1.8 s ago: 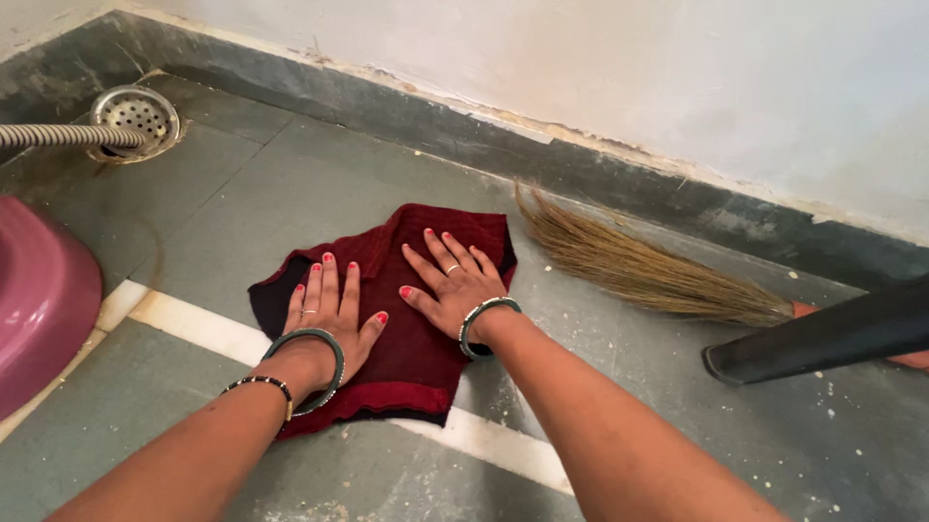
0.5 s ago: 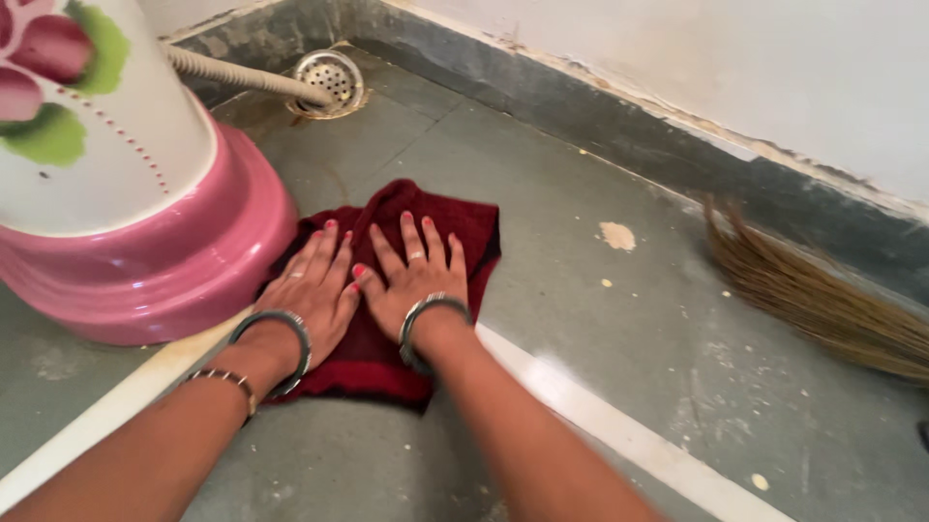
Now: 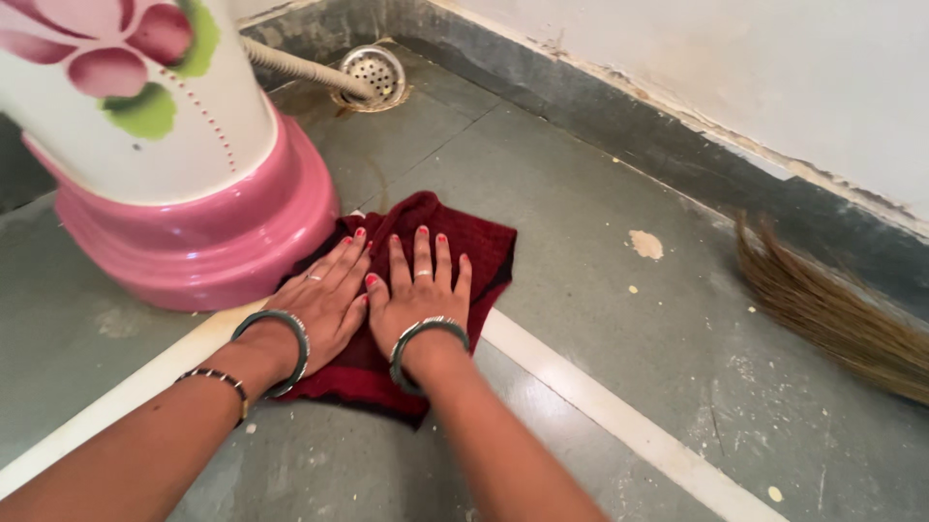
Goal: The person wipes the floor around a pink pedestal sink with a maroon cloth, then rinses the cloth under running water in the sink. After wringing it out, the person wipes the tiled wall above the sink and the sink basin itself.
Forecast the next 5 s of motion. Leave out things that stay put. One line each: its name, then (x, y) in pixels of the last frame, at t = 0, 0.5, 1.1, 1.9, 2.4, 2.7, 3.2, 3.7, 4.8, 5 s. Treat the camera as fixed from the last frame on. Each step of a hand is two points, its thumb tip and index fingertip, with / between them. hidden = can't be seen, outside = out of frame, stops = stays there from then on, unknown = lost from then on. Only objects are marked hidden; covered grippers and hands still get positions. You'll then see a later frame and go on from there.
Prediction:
maroon cloth: (389, 309) (284, 408) (218, 426) (116, 365) (62, 368) (86, 403) (115, 461) (131, 451) (189, 421) (240, 410)
left hand: (361, 301)/(364, 252) (247, 380)/(259, 316) (184, 399)/(183, 345) (95, 338)/(85, 280) (48, 349)/(8, 301) (66, 396)/(17, 348) (92, 458)/(7, 422) (117, 447)/(35, 407) (182, 412)/(108, 372) (240, 396)/(168, 353)
right hand: (374, 280)/(398, 236) (268, 396)/(306, 318) (215, 408)/(204, 336) (97, 358)/(99, 284) (46, 365)/(44, 304) (65, 414)/(59, 350) (106, 469)/(80, 405) (114, 454)/(95, 388) (191, 431)/(168, 364) (252, 416)/(225, 354)

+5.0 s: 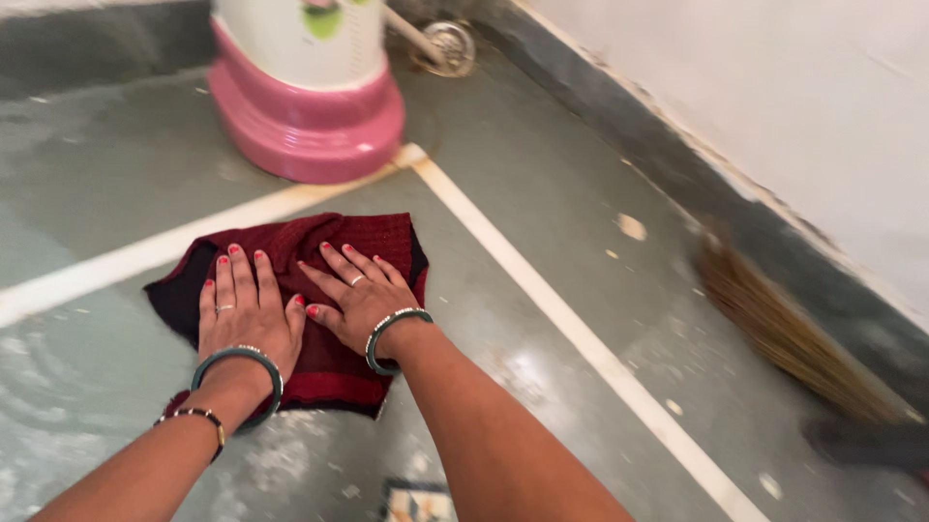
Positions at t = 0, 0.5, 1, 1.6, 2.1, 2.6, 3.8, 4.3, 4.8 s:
maroon cloth: (298, 309) (367, 413) (316, 478) outside outside (198, 436) (255, 325) (243, 324) (235, 313)
left hand: (296, 301)/(256, 252) (360, 394)/(345, 326) (288, 428)/(318, 398) outside outside (140, 365)/(161, 348) (197, 241)/(227, 245) (158, 253)/(191, 244) (202, 213)/(223, 220)
right hand: (312, 312)/(302, 264) (384, 424)/(418, 352) (377, 474)/(404, 473) outside (108, 310)/(178, 251) (360, 373)/(372, 364) (184, 297)/(255, 228) (174, 315)/(221, 245) (184, 319)/(235, 243)

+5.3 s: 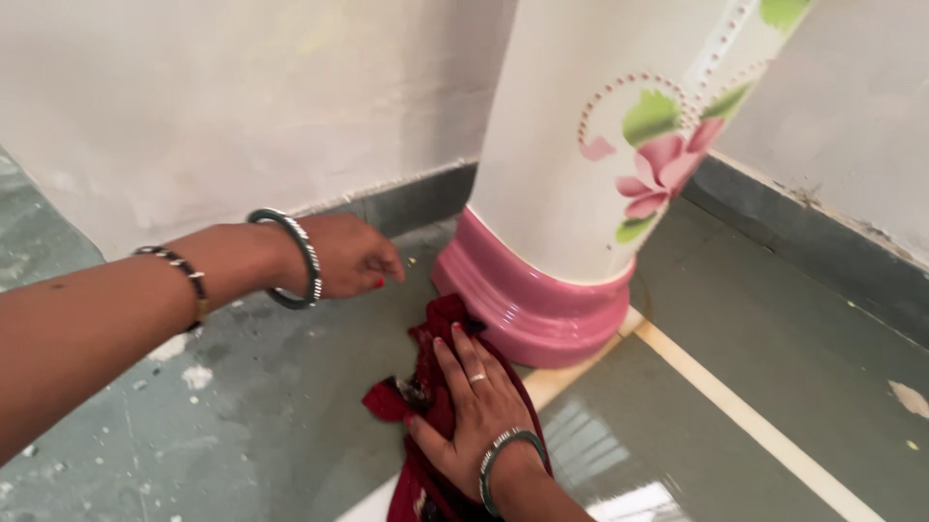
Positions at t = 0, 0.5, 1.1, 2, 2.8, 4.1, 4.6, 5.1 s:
maroon cloth: (450, 413) (329, 352) (255, 391) (247, 396) outside (310, 346) (342, 302) (367, 289)
left hand: (374, 279)/(394, 276) (251, 253)/(288, 236) (236, 273)/(263, 258) (297, 265)/(326, 260) (177, 437)/(179, 415) (334, 336)/(342, 306) (381, 333)/(381, 291) (388, 307)/(393, 297)
right hand: (413, 420)/(446, 335) (305, 327)/(319, 276) (233, 362)/(210, 318) (224, 378)/(213, 322) outside/(255, 501) (393, 328)/(393, 323) (391, 320)/(396, 287) (403, 294)/(415, 270)

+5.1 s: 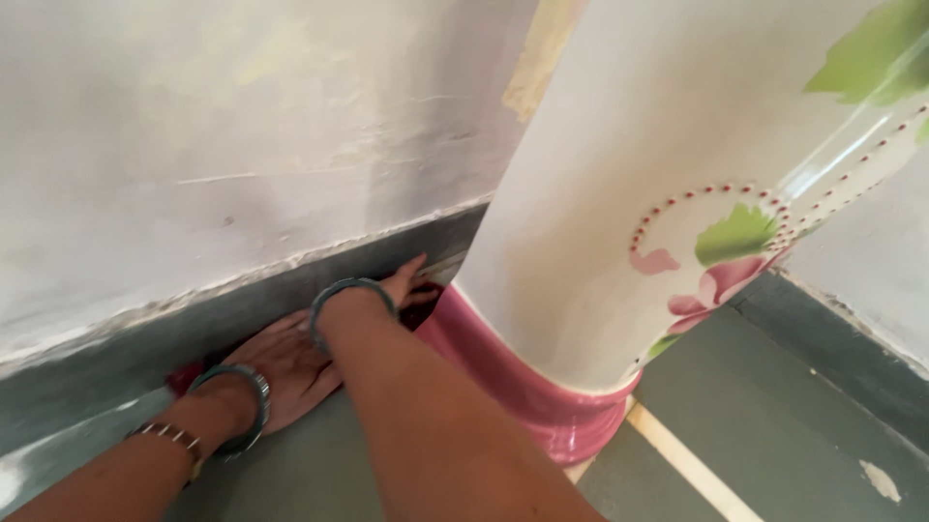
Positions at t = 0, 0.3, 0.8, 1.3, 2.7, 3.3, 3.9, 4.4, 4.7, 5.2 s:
maroon cloth: (312, 341) (289, 325) (200, 409) outside outside hidden hidden outside outside outside
left hand: (342, 371)/(347, 350) (304, 364)/(323, 312) (172, 481)/(192, 384) outside outside unknown
right hand: (359, 347)/(375, 312) (352, 376)/(350, 334) (285, 464)/(273, 382) outside outside unknown

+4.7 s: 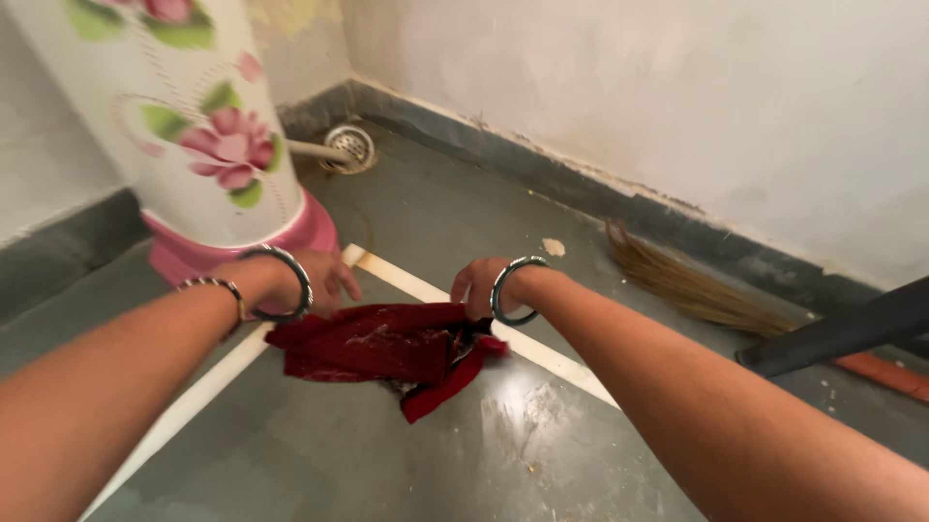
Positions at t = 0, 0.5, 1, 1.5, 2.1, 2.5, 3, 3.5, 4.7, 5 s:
maroon cloth: (389, 348) (428, 328) (417, 342) outside (607, 278) hidden hidden hidden hidden hidden
left hand: (329, 316)/(356, 298) (376, 349)/(422, 313) (397, 342)/(418, 329) (376, 492)/(410, 478) (530, 249)/(598, 205) unknown
right hand: (474, 322)/(459, 304) (457, 344)/(456, 286) (450, 348)/(452, 309) outside/(457, 506) (726, 277)/(694, 227) unknown

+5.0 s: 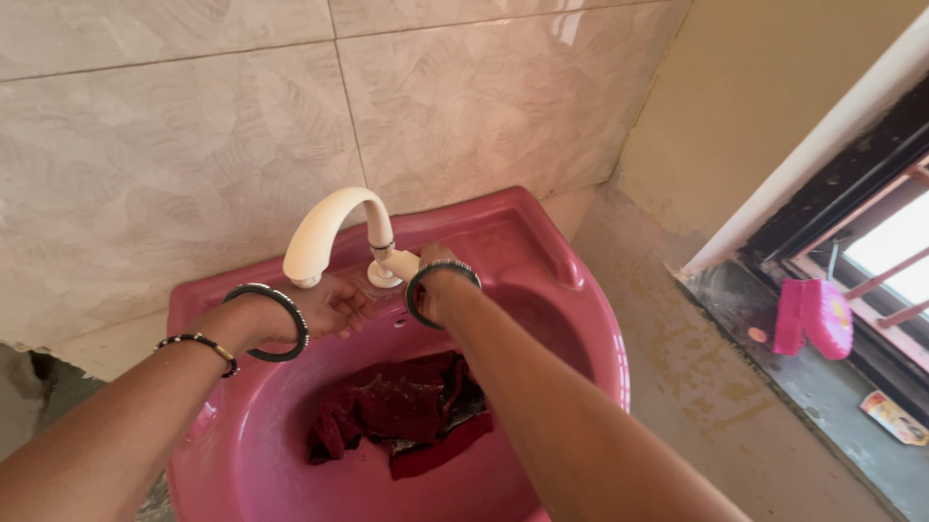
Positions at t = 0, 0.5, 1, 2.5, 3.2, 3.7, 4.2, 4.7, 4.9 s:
maroon cloth: (399, 413) (399, 413) (399, 413) (399, 413) (399, 413) (405, 428) (396, 439) (341, 411) (331, 400)
cream curved faucet spout: (334, 215) (325, 198) (379, 231) (362, 251) stops
left hand: (352, 321)/(371, 318) (328, 281)/(343, 297) (369, 277)/(368, 270) (386, 303)/(397, 330) (344, 338)/(359, 342) (401, 351)/(413, 354) (366, 365)/(375, 351) (311, 274)/(325, 284) (296, 267)/(312, 277)
right hand: (422, 254)/(405, 260) (393, 259)/(408, 255) (375, 271)/(352, 268) (429, 383)/(425, 366) (331, 353)/(354, 348) (449, 395)/(422, 369) (373, 359)/(379, 332) (332, 316)/(343, 319) (370, 335)/(382, 336)

